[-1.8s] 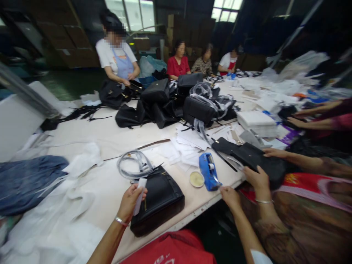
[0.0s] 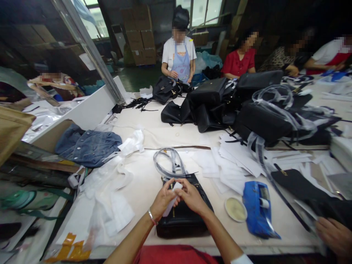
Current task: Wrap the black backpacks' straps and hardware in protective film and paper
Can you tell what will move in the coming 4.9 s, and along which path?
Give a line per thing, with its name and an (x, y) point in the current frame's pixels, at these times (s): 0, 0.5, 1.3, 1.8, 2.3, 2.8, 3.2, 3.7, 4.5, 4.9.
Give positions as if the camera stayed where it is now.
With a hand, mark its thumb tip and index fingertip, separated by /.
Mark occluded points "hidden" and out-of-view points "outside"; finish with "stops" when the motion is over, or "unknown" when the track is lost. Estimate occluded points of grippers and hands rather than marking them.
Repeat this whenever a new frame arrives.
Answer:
white wrapping paper piece: (174, 197) (170, 199) (164, 195) (168, 192) (168, 193) (169, 194) (169, 194) (169, 198) (163, 196) (164, 196)
left hand: (176, 191)/(174, 179) (166, 200)/(173, 205) (170, 202)/(173, 199) (173, 202)/(173, 201) (174, 201)/(175, 201) (173, 202)/(172, 204) (170, 202)/(170, 199) (169, 205)/(170, 199) (164, 192)/(167, 199) (164, 193)/(167, 197)
right hand: (180, 187)/(178, 182) (176, 188)/(176, 181) (166, 208)/(169, 192) (279, 228)/(281, 226) (281, 233)/(280, 239) (279, 258)/outside (196, 210)/(192, 205) (172, 202)/(170, 192) (168, 197)/(162, 191) (196, 181)/(200, 179)

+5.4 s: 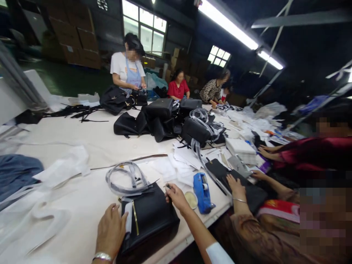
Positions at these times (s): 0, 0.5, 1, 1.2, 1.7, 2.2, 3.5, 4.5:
white wrapping paper piece: hidden hidden (174, 163) (168, 162) (170, 182) (175, 187) (177, 189) (177, 194)
left hand: (128, 213)/(123, 207) (177, 194)/(174, 188) (175, 191)/(172, 189) unknown
right hand: (168, 189)/(167, 187) (173, 186)/(169, 184) (169, 165)/(167, 161) (169, 161)/(165, 159) (173, 181)/(167, 178) (179, 192)/(172, 187) (179, 182)/(176, 180) (181, 186)/(178, 189)

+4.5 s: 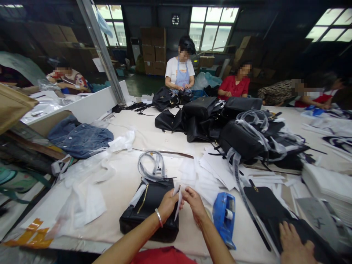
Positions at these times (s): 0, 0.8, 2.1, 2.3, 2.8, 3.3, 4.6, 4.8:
white wrapping paper piece: (178, 197) (181, 195) (183, 203) (180, 203) (177, 208) (175, 207) (175, 201) (175, 199)
left hand: (182, 192)/(185, 194) (183, 192)/(186, 195) (190, 200)/(187, 202) (186, 199)/(184, 202) (184, 200)/(182, 203) (183, 200)/(181, 203) (179, 194)/(179, 196) (180, 193)/(180, 195)
right hand: (184, 191)/(180, 193) (187, 190)/(185, 188) (192, 201)/(190, 190) (223, 217)/(220, 209) (235, 238)/(235, 246) (232, 255)/(232, 263) (185, 195)/(184, 191) (186, 194)/(185, 188)

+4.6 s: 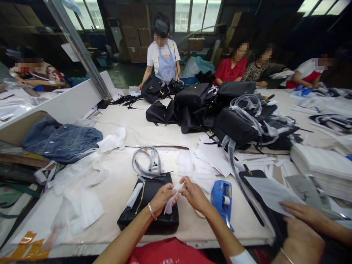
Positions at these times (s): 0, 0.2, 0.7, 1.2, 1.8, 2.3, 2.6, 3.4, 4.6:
left hand: (176, 190)/(177, 192) (177, 189)/(178, 191) (176, 185)/(176, 189) (183, 192)/(179, 190) (172, 198)/(177, 201) (174, 200)/(176, 204) (177, 201)/(177, 202) (181, 201)/(179, 201) (179, 204)/(178, 203)
right hand: (183, 190)/(181, 186) (183, 189)/(182, 183) (182, 187)/(182, 181) (176, 187)/(178, 187) (181, 198)/(180, 194) (177, 202)/(176, 201) (176, 209)/(175, 202) (231, 221)/(231, 230) (182, 205)/(178, 205)

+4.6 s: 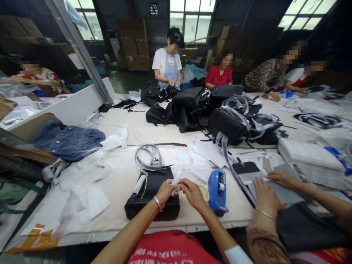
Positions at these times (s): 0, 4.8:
black backpack with film-wrapped straps: (152, 196) (226, 103)
white wrapping paper piece: (176, 180) (215, 106)
right hand: (182, 185)/(178, 186) (213, 102)/(217, 105)

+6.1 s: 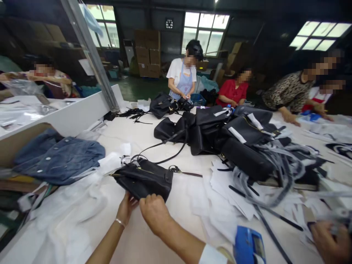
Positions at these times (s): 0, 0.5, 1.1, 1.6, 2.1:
black backpack with bare straps: (144, 180) (126, 203) (124, 244) outside (139, 251)
left hand: (132, 191)/(137, 189) (96, 216)/(114, 202) (115, 238)/(119, 227) (125, 230)/(124, 230) (117, 263)/(120, 254)
right hand: (146, 207)/(145, 207) (127, 239)/(129, 232) (156, 222)/(164, 207) (172, 249)/(177, 238) (146, 190)/(151, 185)

